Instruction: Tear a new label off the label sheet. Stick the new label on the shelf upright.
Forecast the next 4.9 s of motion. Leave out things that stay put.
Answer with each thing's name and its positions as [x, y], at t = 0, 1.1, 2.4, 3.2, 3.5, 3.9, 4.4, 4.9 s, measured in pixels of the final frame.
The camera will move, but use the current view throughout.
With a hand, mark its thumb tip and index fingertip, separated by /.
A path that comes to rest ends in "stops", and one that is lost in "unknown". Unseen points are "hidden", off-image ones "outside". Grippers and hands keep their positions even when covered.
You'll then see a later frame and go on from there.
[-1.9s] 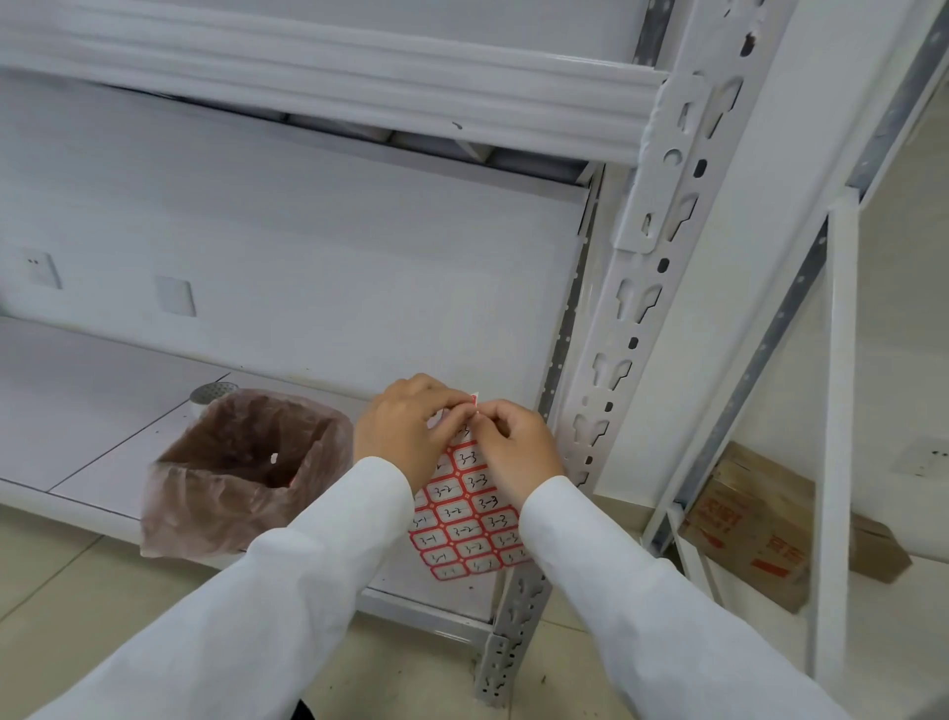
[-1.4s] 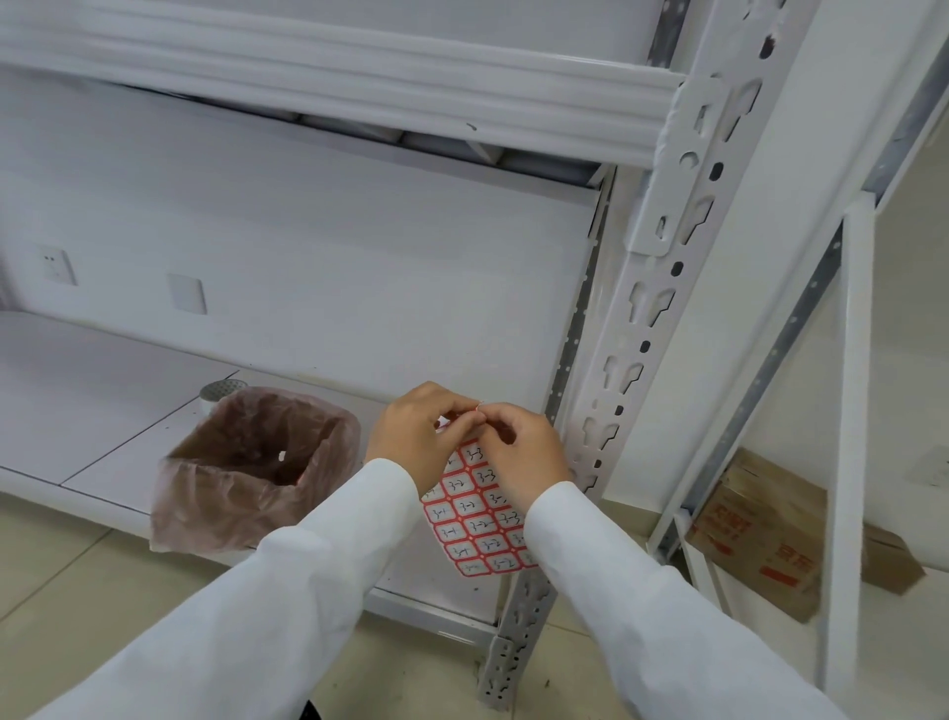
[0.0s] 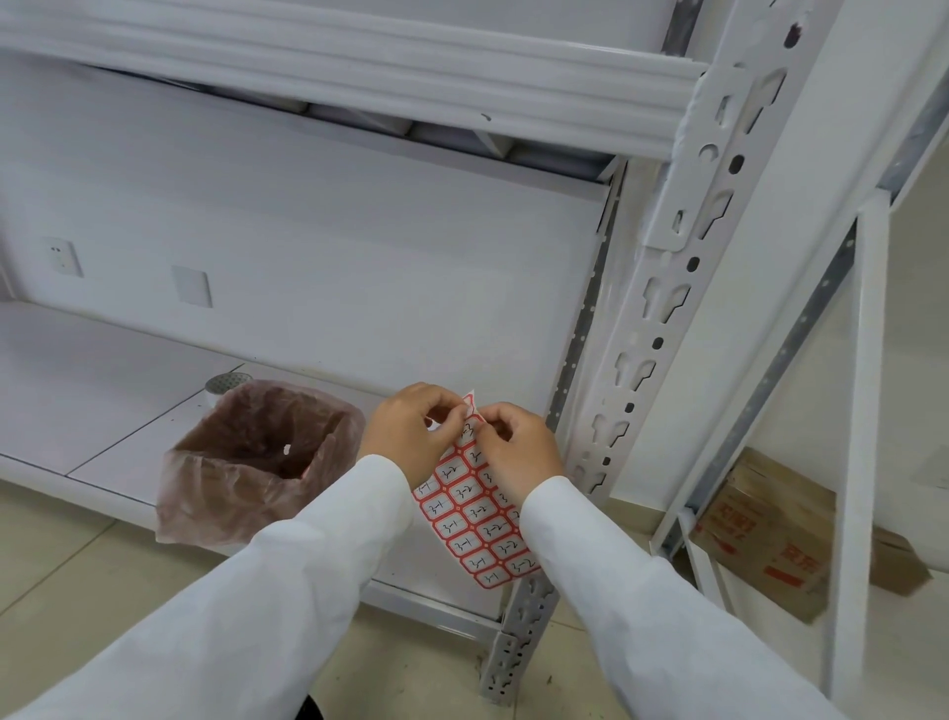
sheet of red-bordered labels: [469, 508] [405, 501] [538, 420] stops
red-bordered label marked 3-3: [470, 408] [358, 426] [486, 368] [784, 153] [860, 55] outside outside [784, 14]
left hand: [460, 403]/[465, 408] [373, 410]/[376, 418] [478, 368]/[482, 379] [685, 297]/[689, 307] [676, 98]/[702, 100] outside outside [739, 34]/outside
right hand: [476, 410]/[462, 412] [466, 479]/[460, 479] [512, 373]/[494, 341] [808, 157]/[820, 168] [924, 3]/[898, 64] outside outside outside/[803, 20]

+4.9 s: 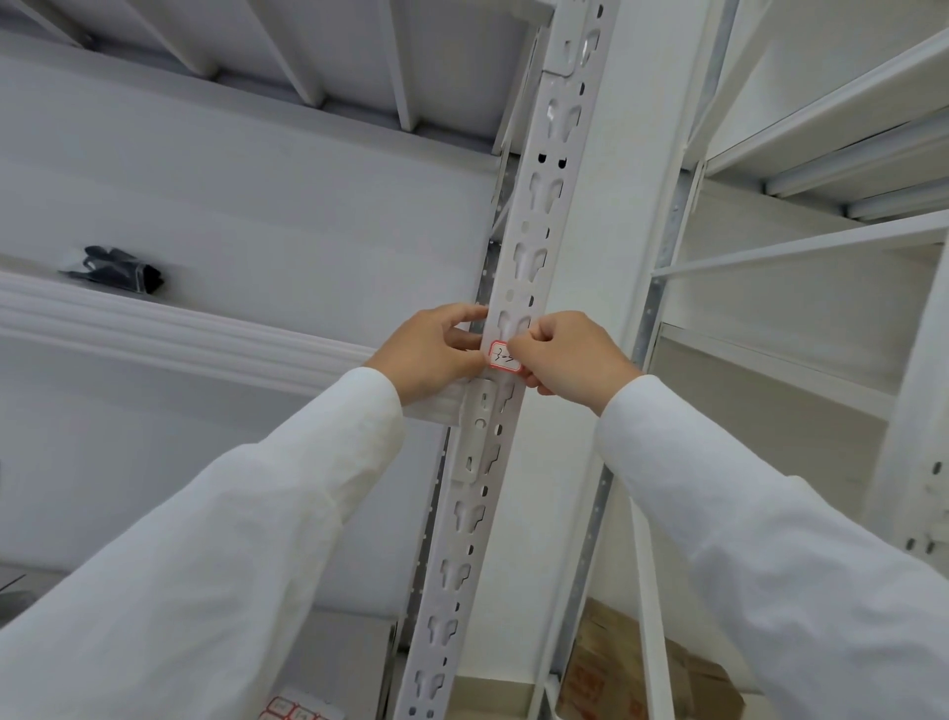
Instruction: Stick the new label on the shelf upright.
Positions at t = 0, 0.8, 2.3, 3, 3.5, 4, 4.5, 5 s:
left hand: [484, 364]/[493, 318] [494, 346]/[492, 325] [517, 340]/[493, 336] [520, 345]/[490, 329] [530, 354]/[490, 326] [528, 350]/[490, 329] [505, 313]/[496, 340] [513, 342]/[494, 337]
right hand: [516, 342]/[514, 363] [512, 343]/[519, 358] [524, 343]/[524, 359] [525, 342]/[524, 358] [532, 342]/[524, 356] [540, 316]/[546, 323] [489, 337]/[491, 352] [511, 341]/[493, 348]

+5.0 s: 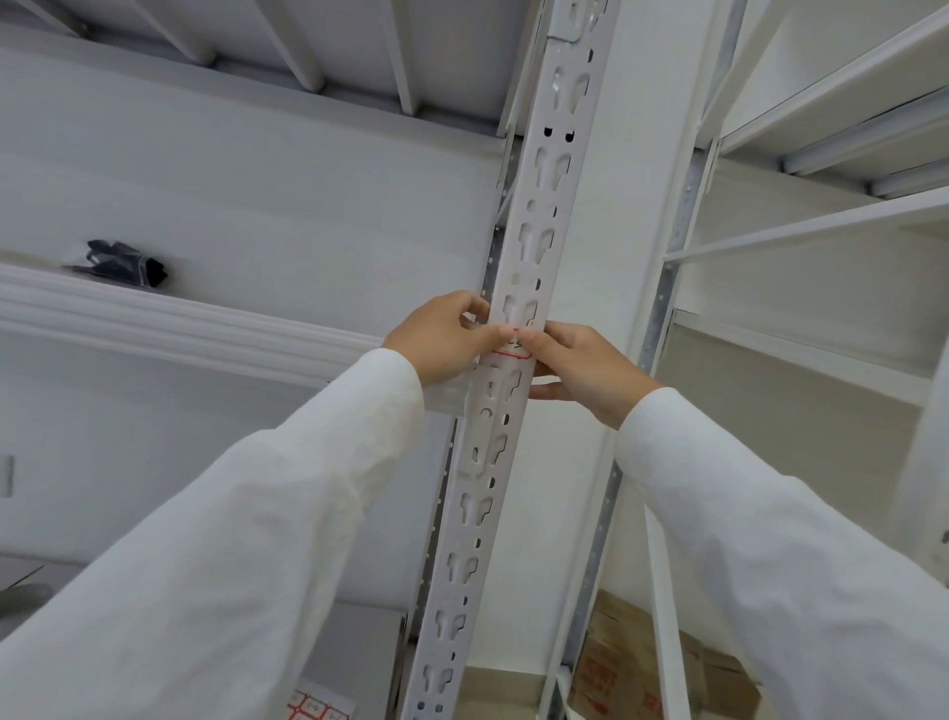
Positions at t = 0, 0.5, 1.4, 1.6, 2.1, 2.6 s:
left hand: [519, 327]/[500, 323] [506, 358]/[501, 323] [520, 328]/[497, 324] [508, 331]/[498, 319] [483, 349]/[502, 325] [514, 317]/[502, 323]
right hand: [517, 326]/[499, 333] [506, 358]/[500, 332] [517, 328]/[499, 355] [514, 347]/[499, 353] [483, 346]/[493, 351] [508, 318]/[499, 360]

